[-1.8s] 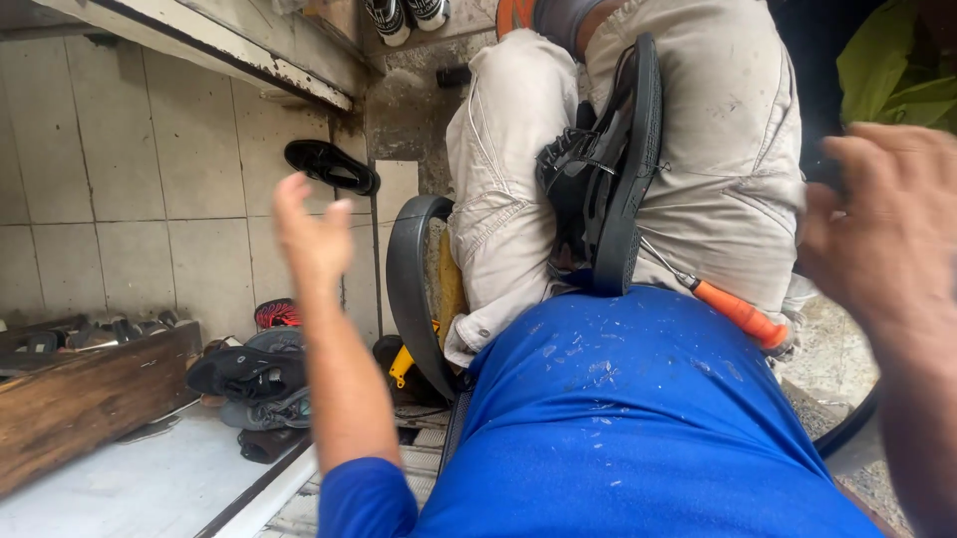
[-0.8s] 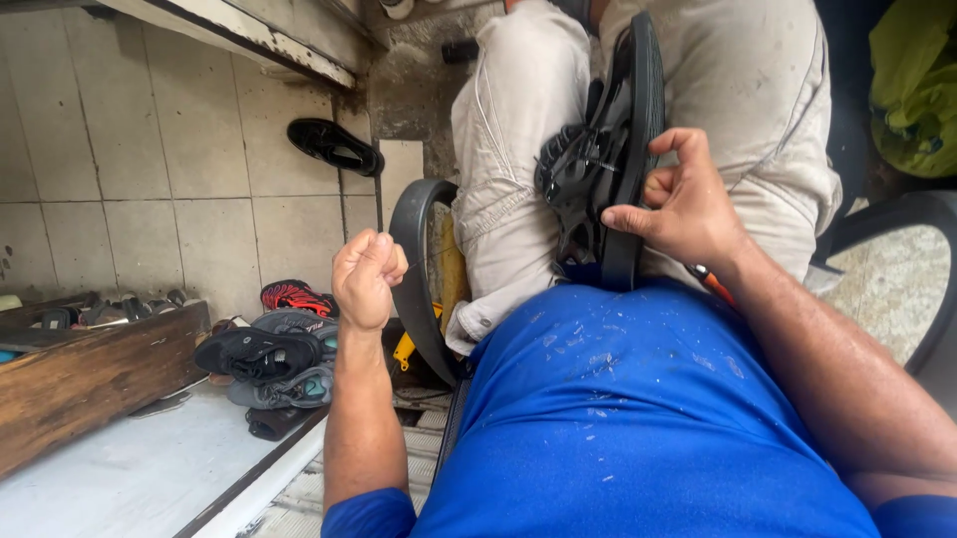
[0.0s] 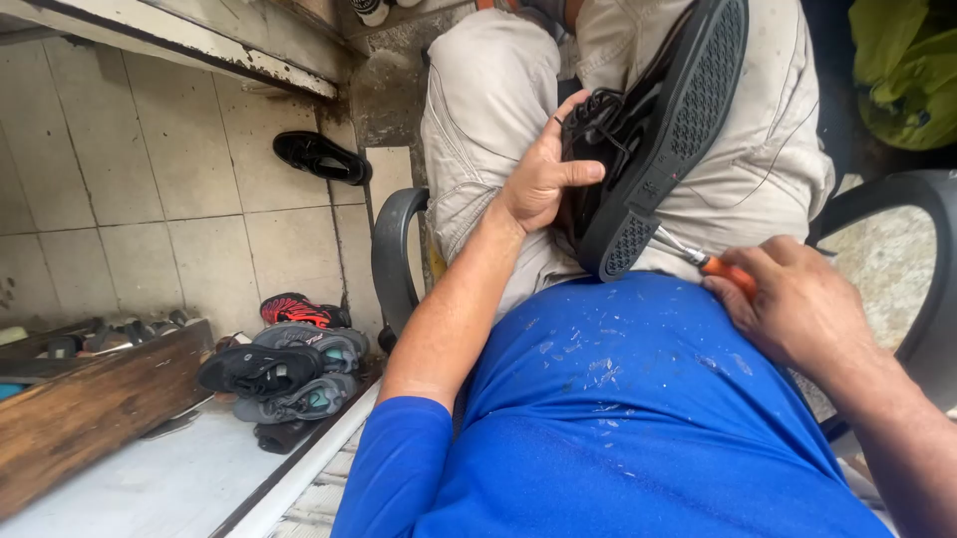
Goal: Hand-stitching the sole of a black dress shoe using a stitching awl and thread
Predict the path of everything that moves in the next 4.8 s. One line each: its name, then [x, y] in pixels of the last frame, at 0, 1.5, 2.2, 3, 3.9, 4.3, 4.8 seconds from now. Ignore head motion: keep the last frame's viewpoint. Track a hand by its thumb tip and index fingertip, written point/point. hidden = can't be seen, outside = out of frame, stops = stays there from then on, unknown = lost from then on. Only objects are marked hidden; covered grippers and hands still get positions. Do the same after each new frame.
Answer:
black patent dress shoe: [655, 138] [650, 143] [654, 137] [648, 131] [646, 128] [647, 137] [676, 145]
orange-handled stitching awl: [718, 269] [722, 253] [725, 229] [668, 194] [643, 185] [705, 251] [721, 214]
thin dark stitching thread: [733, 206] [733, 206] [733, 206] [733, 206] [733, 206] [733, 206] [557, 183]
left hand: [600, 173]/[589, 94] [596, 176]/[588, 113] [621, 184]/[594, 105] [612, 170]/[592, 112] [611, 167]/[589, 112] [601, 178]/[584, 95] [590, 202]/[548, 137]
right hand: [711, 286]/[726, 258] [723, 281]/[722, 241] [750, 257]/[729, 221] [709, 238]/[689, 198] [686, 220]/[663, 182] [668, 214]/[670, 209] [718, 191]/[712, 203]

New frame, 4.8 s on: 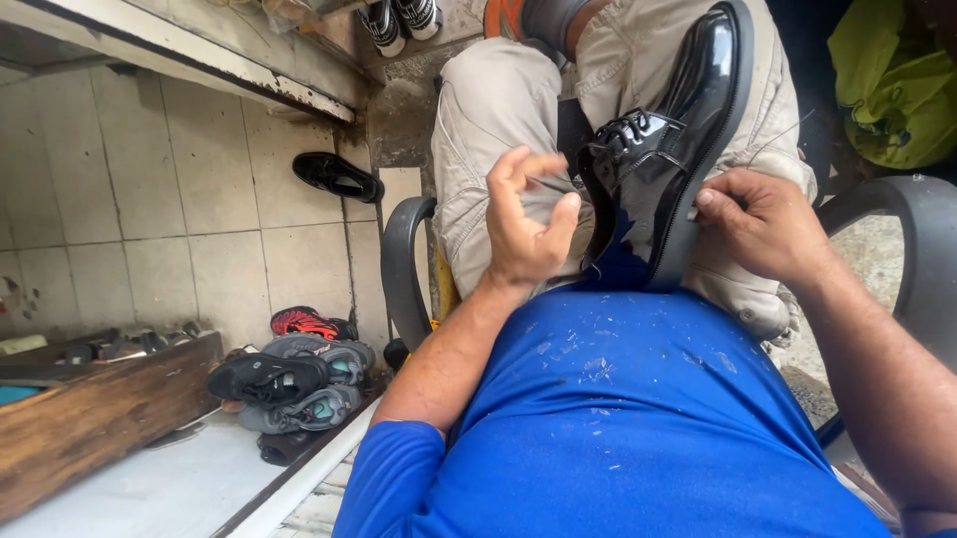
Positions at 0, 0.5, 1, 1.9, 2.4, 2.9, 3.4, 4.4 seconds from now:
black patent dress shoe: [662, 157] [656, 161] [659, 154] [653, 155] [633, 176] [636, 141] [638, 139] [601, 154]
orange-handled stitching awl: [700, 214] [690, 216] [691, 215] [678, 215] [706, 213] [735, 210] [719, 236] [663, 238]
thin dark stitching thread: [550, 185] [504, 200] [568, 189] hidden hidden [461, 224] [461, 224] [639, 197]
left hand: [579, 202]/[541, 143] [424, 209]/[427, 212] [525, 196]/[551, 179] [633, 222]/[631, 218] [634, 235]/[609, 191] [664, 263]/[621, 157] [629, 241]/[647, 150] [539, 233]/[531, 207]
right hand: [700, 198]/[696, 209] [695, 196]/[697, 207] [697, 196]/[698, 207] [686, 200]/[687, 194] [653, 204]/[685, 210] [629, 188]/[686, 208] [664, 228]/[661, 227] [666, 212]/[662, 204]

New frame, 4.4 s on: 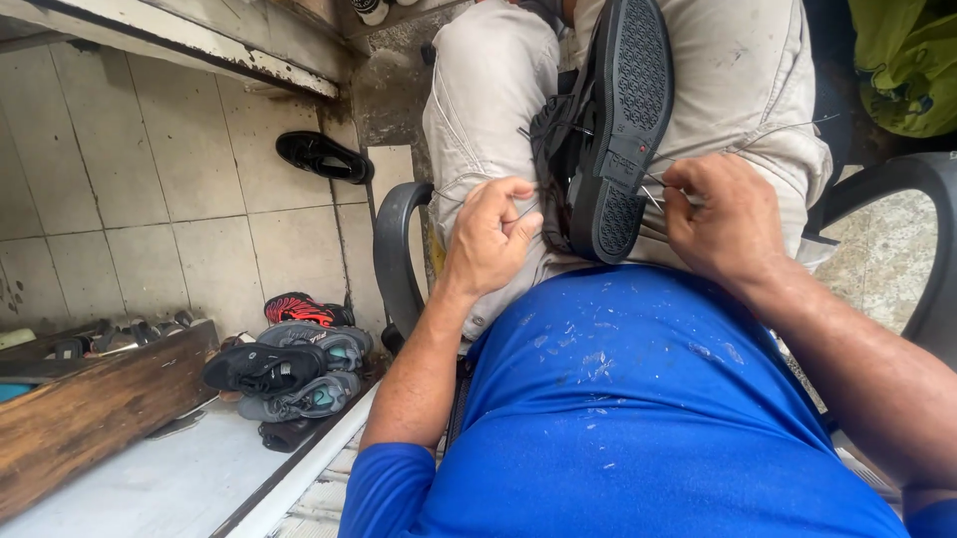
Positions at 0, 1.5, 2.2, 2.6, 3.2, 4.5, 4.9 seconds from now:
black patent dress shoe: [606, 131] [612, 107] [612, 112] [614, 114] [601, 119] [590, 137] [595, 141]
orange-handled stitching awl: [673, 224] [699, 271] [699, 271] [699, 271] [699, 271] [699, 271] hidden
thin dark stitching thread: [658, 191] [603, 163] [630, 198] [687, 211] [460, 195] [460, 195] [537, 230]
left hand: [539, 220]/[530, 192] [626, 158]/[621, 160] [641, 189]/[603, 129] [639, 199]/[610, 123] [623, 197]/[593, 136] [529, 207]/[518, 192] [520, 211]/[521, 241]
right hand: [675, 195]/[671, 186] [632, 154]/[660, 116] [683, 212]/[688, 184] [729, 296]/[747, 279] [672, 211]/[690, 123] [649, 194]/[685, 106] [606, 205]/[652, 160]

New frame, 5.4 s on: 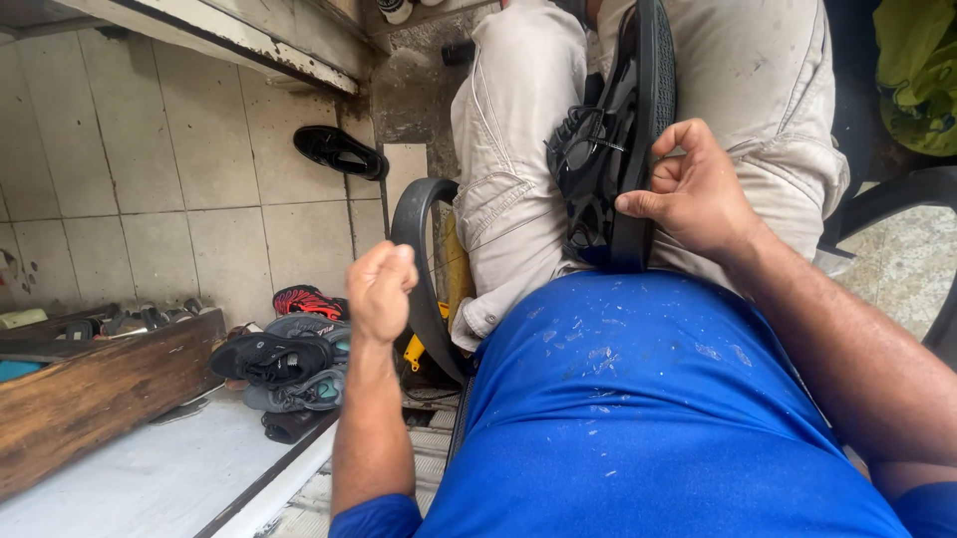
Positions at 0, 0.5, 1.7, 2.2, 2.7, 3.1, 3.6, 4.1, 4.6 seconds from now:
black patent dress shoe: [616, 142] [680, 140] [680, 153] [671, 149] [681, 148] [675, 139] stops
orange-handled stitching awl: hidden hidden [822, 348] [738, 267] [743, 250] [730, 222] [704, 212] [700, 210] [682, 202]
left hand: [401, 248]/[404, 288] [551, 220]/[528, 190] [624, 177]/[632, 148] [617, 182]/[595, 110] [630, 191]/[607, 104] [637, 187]/[619, 108] [634, 181]/[621, 110] stops
right hand: [618, 205]/[655, 151] [678, 222]/[724, 170] [823, 371]/[801, 324] [733, 294]/[729, 246] [753, 274]/[736, 230] [748, 237]/[730, 210] [726, 229]/[711, 208] [716, 225]/[698, 203] [703, 214]/[683, 194]

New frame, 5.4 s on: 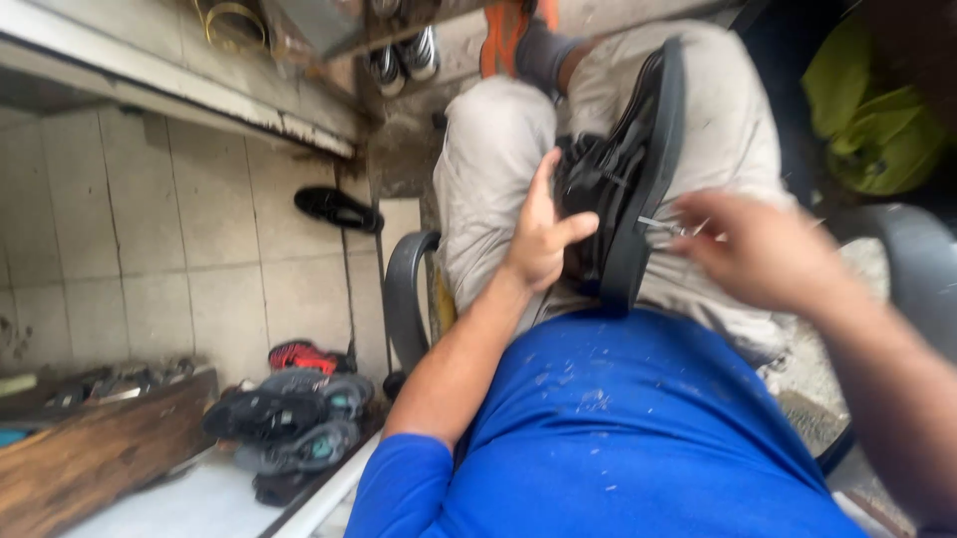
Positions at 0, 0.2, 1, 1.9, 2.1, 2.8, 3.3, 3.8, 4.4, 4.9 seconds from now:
black patent dress shoe: [625, 182] [632, 192] [616, 211] [615, 199] stops
orange-handled stitching awl: [703, 235] [680, 242] [684, 243] hidden hidden [659, 242] [653, 238] [657, 238] [655, 236] [710, 273]
thin dark stitching thread: hidden hidden [702, 191] hidden hidden [486, 268] [474, 270] [560, 253] hidden hidden
left hand: [595, 222]/[557, 153] [613, 247]/[564, 160] [617, 257]/[557, 166] [552, 243]/[535, 169] [527, 266]/[530, 251] [426, 250]/[439, 257] [383, 286]/[393, 288] [527, 246]/[554, 249] [620, 251]/[622, 241] [621, 255]/[587, 266]
right hand: [682, 232]/[683, 201] [666, 251]/[655, 234] [670, 241]/[681, 178] [662, 235]/[649, 226] [664, 240]/[654, 230] [668, 243]/[657, 223] [663, 241]/[654, 221] [666, 239]/[657, 222] [667, 235]/[657, 220] [650, 238]/[653, 240]

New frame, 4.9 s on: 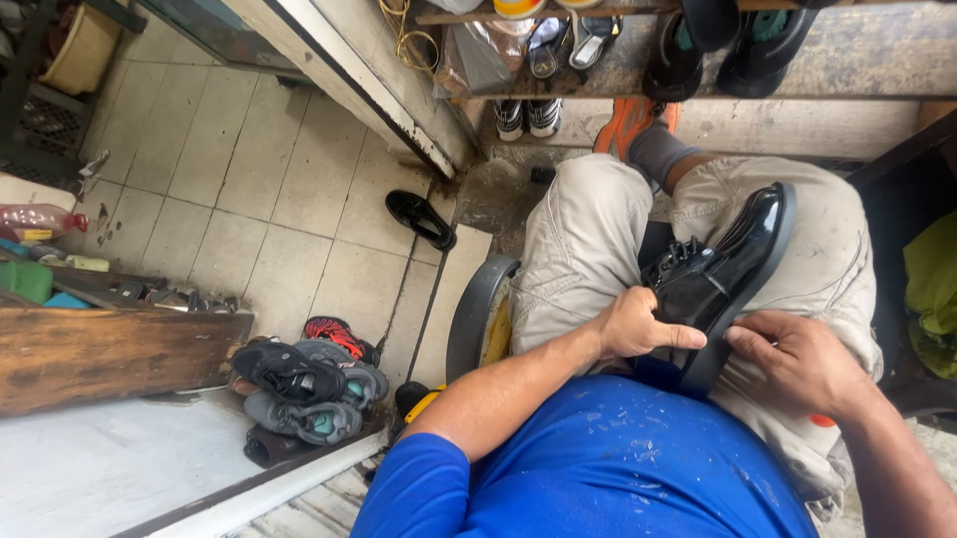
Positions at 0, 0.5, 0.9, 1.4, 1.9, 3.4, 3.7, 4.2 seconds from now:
black patent dress shoe: [715, 287] [708, 291] [711, 293] [692, 284] [686, 276] [679, 283] [694, 259] [704, 277]
orange-handled stitching awl: [785, 386] [725, 345] [752, 370] [791, 406] [748, 395] [769, 433] stops
thin dark stitching thread: hidden [557, 297] [557, 297] [567, 301] [566, 298] [711, 315] stops
left hand: [702, 338]/[663, 338] [695, 336]/[671, 303] [694, 341]/[670, 288] [709, 372]/[634, 276] [694, 352]/[643, 262] [641, 308]/[623, 287] [723, 340]/[713, 302] [692, 321]/[712, 302]
right hand: [729, 335]/[729, 339] [709, 359]/[718, 350] [710, 354]/[742, 374] [744, 416]/[773, 446] [757, 378]/[772, 353] [722, 343]/[705, 325] [718, 344]/[699, 321] [720, 335]/[700, 324]

